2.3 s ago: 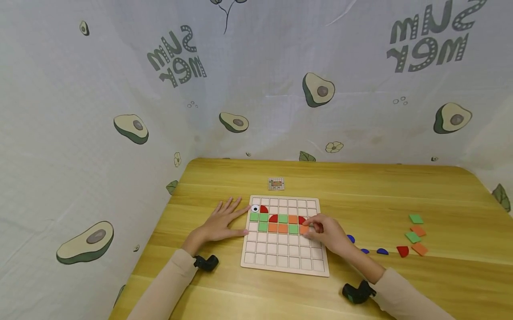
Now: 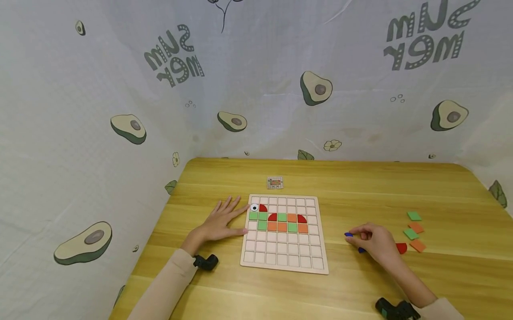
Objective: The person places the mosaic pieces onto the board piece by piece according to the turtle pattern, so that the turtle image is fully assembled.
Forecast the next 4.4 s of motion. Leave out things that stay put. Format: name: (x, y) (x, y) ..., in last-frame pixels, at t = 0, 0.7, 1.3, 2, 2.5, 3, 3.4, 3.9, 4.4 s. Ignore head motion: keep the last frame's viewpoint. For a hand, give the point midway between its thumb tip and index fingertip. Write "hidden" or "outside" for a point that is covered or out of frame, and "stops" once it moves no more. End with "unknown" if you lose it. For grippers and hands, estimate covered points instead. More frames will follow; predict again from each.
blue semicircle piece: (349, 235) (347, 232) (327, 222) (314, 225) stops
right hand: (359, 239) (358, 236) (338, 226) (324, 230) (324, 232) (327, 228) (348, 225) (395, 232) (416, 247)

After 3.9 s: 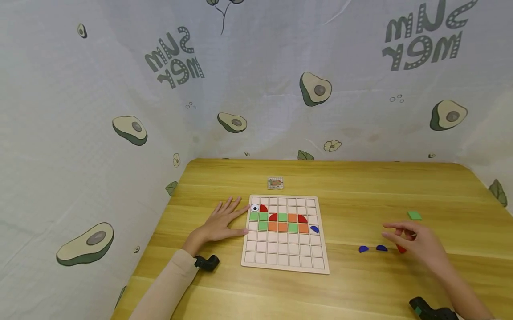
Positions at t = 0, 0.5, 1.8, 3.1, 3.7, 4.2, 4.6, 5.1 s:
red quarter-circle piece: (402, 250) (402, 250) (401, 250) (401, 250) (402, 250) (398, 239) (374, 233) (327, 231)
right hand: (395, 232) (416, 246) (418, 255) (414, 254) (418, 257) (414, 246) (387, 240) (339, 237)

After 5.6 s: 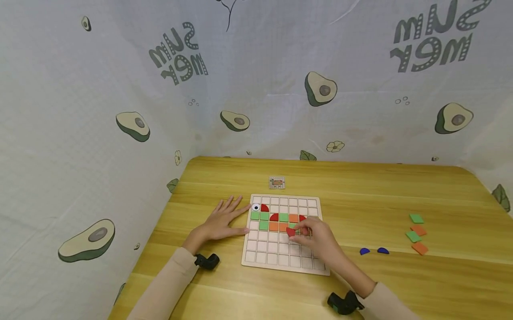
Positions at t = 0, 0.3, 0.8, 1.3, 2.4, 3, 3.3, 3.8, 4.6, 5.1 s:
red quarter-circle piece: (291, 232) (278, 232) (266, 234) stops
right hand: (302, 237) (288, 236) (276, 238) (273, 238) (276, 235) (317, 232) (351, 232) (407, 240) (435, 250) (439, 252)

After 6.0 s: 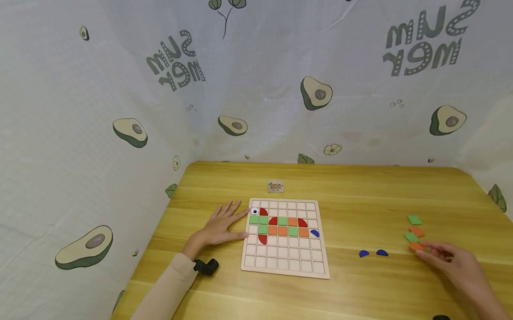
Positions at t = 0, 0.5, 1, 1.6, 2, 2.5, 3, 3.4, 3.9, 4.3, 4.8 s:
orange square piece: (416, 246) (389, 234) (341, 231) (293, 231) (277, 236) (273, 239) stops
right hand: (433, 248) (403, 239) (353, 235) (304, 234) (287, 239) (284, 242) (282, 242) (282, 243) (282, 242) (295, 232) (336, 224)

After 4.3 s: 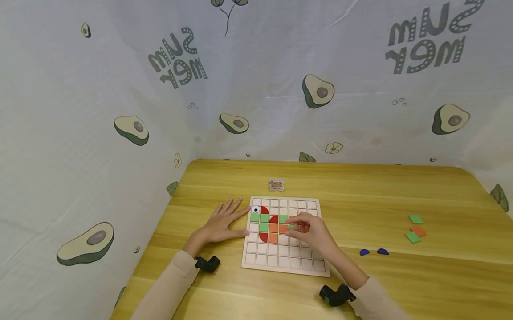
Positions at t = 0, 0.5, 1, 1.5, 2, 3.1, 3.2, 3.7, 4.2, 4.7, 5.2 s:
green square piece: (412, 236) (412, 236) (412, 236) (412, 236) (412, 236) (412, 238) (412, 238) (413, 235) (402, 227) (371, 217) (330, 218)
right hand: (296, 231) (337, 223) (388, 225) (419, 235) (422, 235) (423, 239) (423, 239) (425, 236) (414, 230) (382, 220) (341, 222)

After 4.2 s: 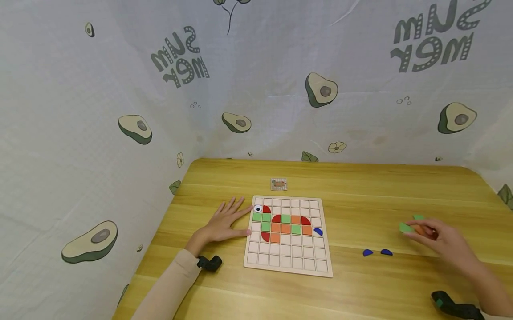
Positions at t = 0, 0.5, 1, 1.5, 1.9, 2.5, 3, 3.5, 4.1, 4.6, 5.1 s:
green square piece: (406, 228) (374, 218) (333, 218) (306, 225) (295, 232) (287, 237) stops
right hand: (419, 231) (386, 221) (344, 222) (315, 229) (304, 236) (295, 240) (294, 240) (294, 242) (302, 237) (339, 227) (390, 223)

